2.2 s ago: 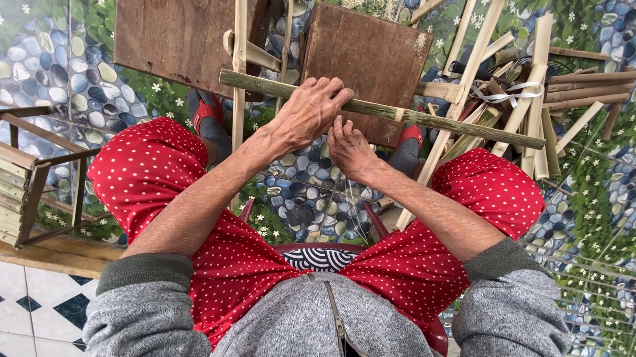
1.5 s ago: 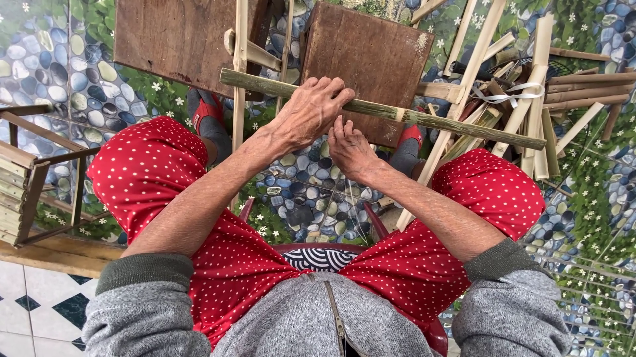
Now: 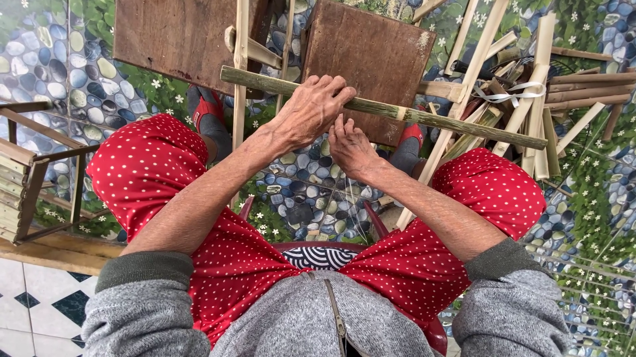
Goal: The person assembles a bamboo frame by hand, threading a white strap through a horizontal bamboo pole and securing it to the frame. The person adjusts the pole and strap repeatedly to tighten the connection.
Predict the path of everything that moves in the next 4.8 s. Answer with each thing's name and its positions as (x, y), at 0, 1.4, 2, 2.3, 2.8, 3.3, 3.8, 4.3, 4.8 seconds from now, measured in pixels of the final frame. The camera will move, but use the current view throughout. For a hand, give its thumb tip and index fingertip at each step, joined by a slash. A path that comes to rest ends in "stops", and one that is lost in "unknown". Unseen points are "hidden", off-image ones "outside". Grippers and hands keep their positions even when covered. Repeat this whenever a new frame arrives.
left hand: (338, 109)/(349, 97) (334, 112)/(348, 98) (336, 110)/(348, 98) (343, 103)/(344, 85) (268, 25)/outside (264, 43)/(248, 15) (221, 33)/(230, 4) (231, 52)/(226, 53) (237, 74)/(230, 66)
right hand: (336, 160)/(334, 128) (335, 160)/(334, 129) (334, 155)/(332, 127) (309, 151)/(317, 150) (341, 115)/(348, 74) (342, 109)/(335, 91) (341, 108)/(332, 89) stops

